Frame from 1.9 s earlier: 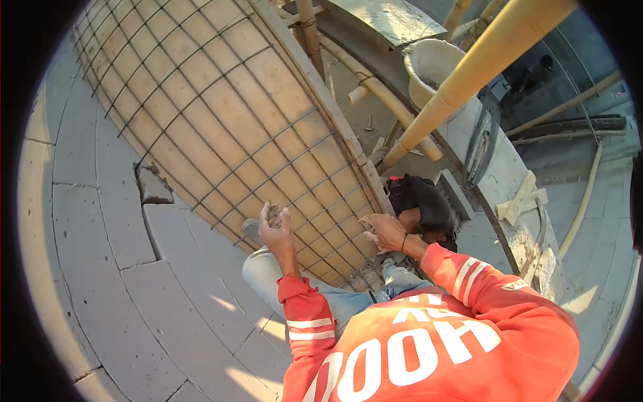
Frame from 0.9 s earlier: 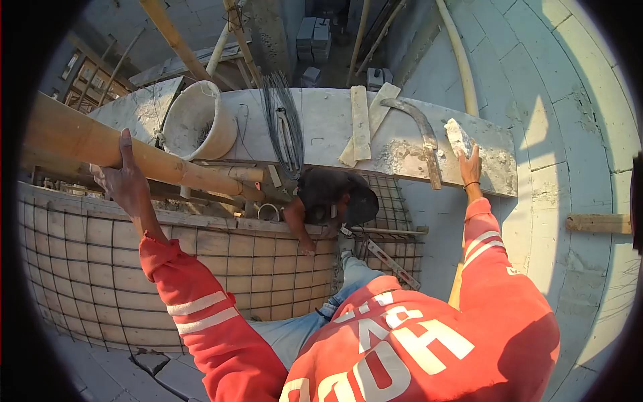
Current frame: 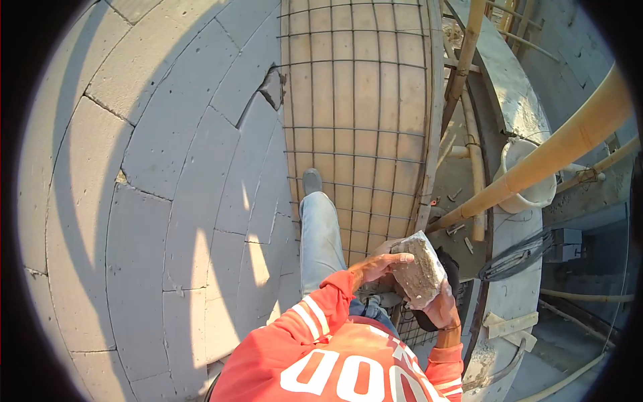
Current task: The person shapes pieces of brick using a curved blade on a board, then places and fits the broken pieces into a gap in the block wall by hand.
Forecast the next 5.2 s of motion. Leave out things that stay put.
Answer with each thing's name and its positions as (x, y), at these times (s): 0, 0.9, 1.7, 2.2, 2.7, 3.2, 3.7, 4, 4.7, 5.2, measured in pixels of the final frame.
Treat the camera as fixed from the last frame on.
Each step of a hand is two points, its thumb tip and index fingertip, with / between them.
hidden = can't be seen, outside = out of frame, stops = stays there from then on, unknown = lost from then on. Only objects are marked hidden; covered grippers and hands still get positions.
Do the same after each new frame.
large white brick chunk with mortar: (419, 269) (387, 200) (280, 73) (294, 94) (320, 174) (324, 176) (329, 186) (331, 188) (343, 189) (411, 229)
left hand: (410, 256)/(419, 247) (290, 123)/(277, 111) (272, 104)/(263, 86) (273, 105)/(264, 86) (273, 104)/(264, 85) (273, 105)/(265, 85) (273, 106)/(265, 85) (273, 106)/(266, 85) (307, 131)/(297, 119) (349, 216)/(346, 199)
right hand: (446, 278)/(423, 267) (388, 198)/(389, 199) (270, 76)/(280, 76) (287, 93)/(294, 96) (314, 170)/(322, 174) (318, 174)/(330, 179) (322, 183)/(333, 189) (324, 185)/(333, 192) (338, 193)/(346, 192) (413, 241)/(416, 236)

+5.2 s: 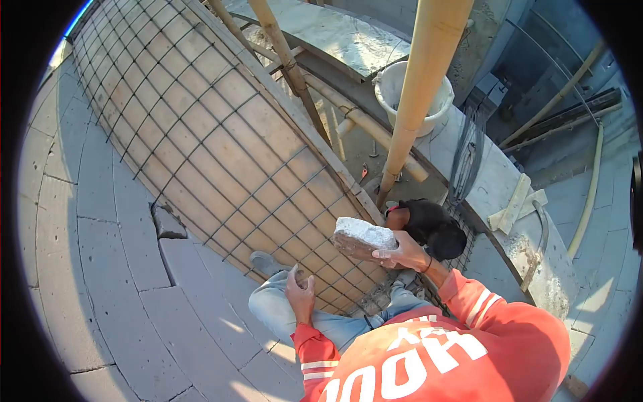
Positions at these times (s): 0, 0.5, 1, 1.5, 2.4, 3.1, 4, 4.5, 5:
large white brick chunk with mortar: (365, 240) (533, 223) (537, 265) (535, 241) (545, 248) stops
curved sickle blade: (544, 236) (544, 236) (544, 236) (544, 242) (568, 242) (566, 242) (574, 243) (572, 246) (585, 245)
left hand: (311, 275)/(296, 265) (344, 265)/(331, 248) (527, 263)/(548, 240) (528, 245)/(535, 226) (541, 252)/(546, 236) stops
right hand: (375, 252)/(373, 241) (530, 237)/(531, 232) (535, 277)/(538, 262) (531, 270)/(540, 269) (549, 282)/(555, 281) (546, 281)/(551, 282) (551, 279)/(558, 279) (545, 280)/(550, 281) (558, 279)/(564, 280)

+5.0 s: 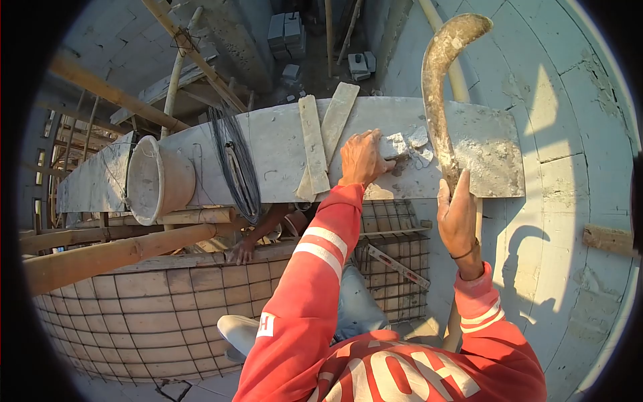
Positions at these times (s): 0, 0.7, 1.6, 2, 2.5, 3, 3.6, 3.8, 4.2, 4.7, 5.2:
large white brick chunk with mortar: (392, 148) (389, 149) (390, 148) (373, 152) (373, 152) hidden hidden hidden hidden hidden hidden
curved sickle blade: (434, 100) (400, 124) (425, 121) (480, 132) (476, 131) hidden hidden hidden hidden hidden hidden
handful of brick chips: hidden hidden hidden hidden (433, 107) (206, 302) (164, 368) (160, 362) (159, 374) (168, 389) (166, 382)
thin brick sliver: hidden hidden hidden hidden hidden (296, 237) (179, 378) (176, 392) stops
left hand: (391, 160)/(379, 137) (392, 159)/(379, 136) (390, 163)/(380, 135) (427, 146)/(430, 128) (440, 119)/(436, 102) (206, 305)/(205, 292) (160, 369)/(159, 364) (157, 363)/(156, 358) (155, 374)/(155, 369) (165, 391)/(166, 388) (160, 380)/(162, 378)
right hand: (439, 182)/(453, 170) (425, 187)/(434, 173) (431, 186)/(434, 184) (478, 173)/(496, 166) (440, 147)/(443, 130) (317, 219)/(313, 198) (181, 365)/(178, 362) (180, 385)/(178, 383) (184, 389)/(183, 389) (164, 387)/(165, 383) (179, 396)/(173, 394)

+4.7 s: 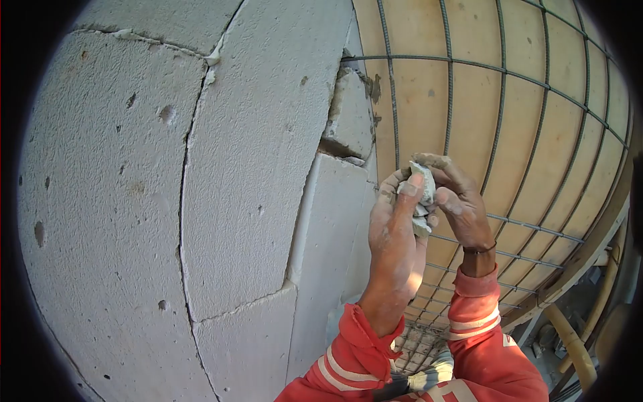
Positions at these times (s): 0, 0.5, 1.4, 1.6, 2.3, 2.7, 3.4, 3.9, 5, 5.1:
handful of brick chips: (420, 198) (454, 209) (415, 207) (412, 217) (434, 218) (439, 222) (362, 208) (377, 202) hidden hidden
small white brick chip: hidden hidden (415, 195) (423, 161) (328, 145) stops
flat white brick chip: hidden hidden hidden hidden hidden hidden (390, 149) (348, 75) (348, 61) (348, 61)
left hand: (409, 175)/(413, 170) (474, 198)/(463, 183) (413, 179)/(399, 174) (403, 184)/(402, 182) (430, 216)/(421, 182) (437, 214)/(429, 187) (382, 194)/(351, 182) (390, 198)/(370, 185) (400, 200)/(391, 189) (408, 202)/(398, 188)
right hand: (435, 189)/(420, 156) (347, 156)/(353, 138) (421, 212)/(415, 167) (421, 167)/(423, 143) (336, 151)/(338, 140) (340, 151)/(342, 140) (391, 150)/(394, 125) (343, 78)/(349, 63) (360, 65)/(362, 57) (360, 66)/(362, 59)

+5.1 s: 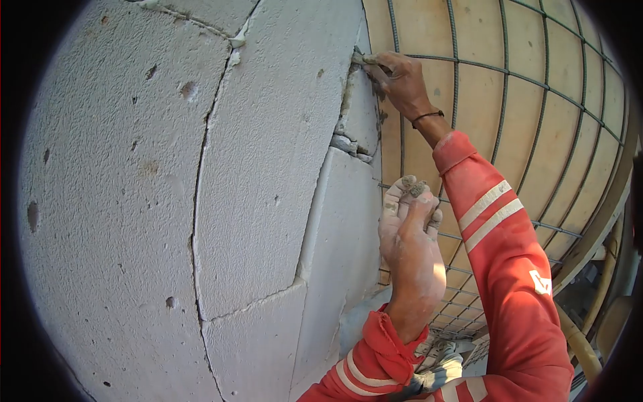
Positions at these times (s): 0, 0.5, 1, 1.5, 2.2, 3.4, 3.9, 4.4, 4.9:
left hand: (424, 192)/(412, 180) (424, 191)/(412, 179) (434, 192)/(421, 172) (462, 206)/(445, 182) (471, 235)/(460, 211) (445, 256)/(440, 237) (409, 272)/(407, 262) (410, 278)/(408, 268) (520, 292)/(520, 284)
right hand: (370, 63)/(373, 56) (370, 64)/(366, 58) (370, 68)/(373, 62) (372, 127)/(383, 119) (383, 145)/(383, 118) (369, 117)/(342, 104) (374, 122)/(339, 102) (376, 191)/(366, 164) (493, 372)/(496, 369)

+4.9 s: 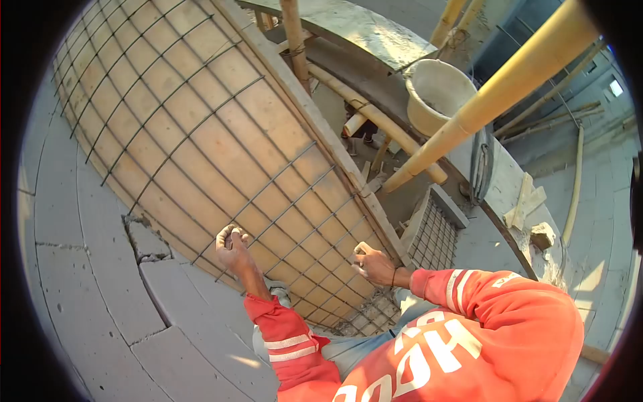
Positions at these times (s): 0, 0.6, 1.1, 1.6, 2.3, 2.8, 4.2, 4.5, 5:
large white brick chunk with mortar: (543, 236) (556, 234) (559, 235) (554, 241) (552, 241) (551, 240) (546, 239) stops
curved sickle blade: hidden (564, 270) (564, 270) (562, 270) (555, 243) (553, 246) (570, 248) (566, 256) (565, 238)
small white brick piece: hidden hidden hidden hidden hidden hidden (549, 256) (549, 256) (567, 253)
left hand: (234, 226)/(232, 224) (448, 243)/(444, 238) (542, 241)/(553, 217) (548, 242)/(555, 229) (548, 242)/(556, 229) (548, 242)/(555, 228) (547, 242)/(555, 228) (546, 238)/(554, 219) (462, 189)/(456, 180)
right hand: (354, 264)/(357, 260) (550, 244)/(562, 233) (555, 256)/(566, 248) (549, 287)/(554, 292) (546, 275)/(546, 276) (545, 272)/(545, 274) (560, 270)/(563, 273) (554, 277)/(562, 277) (564, 246)/(569, 244)

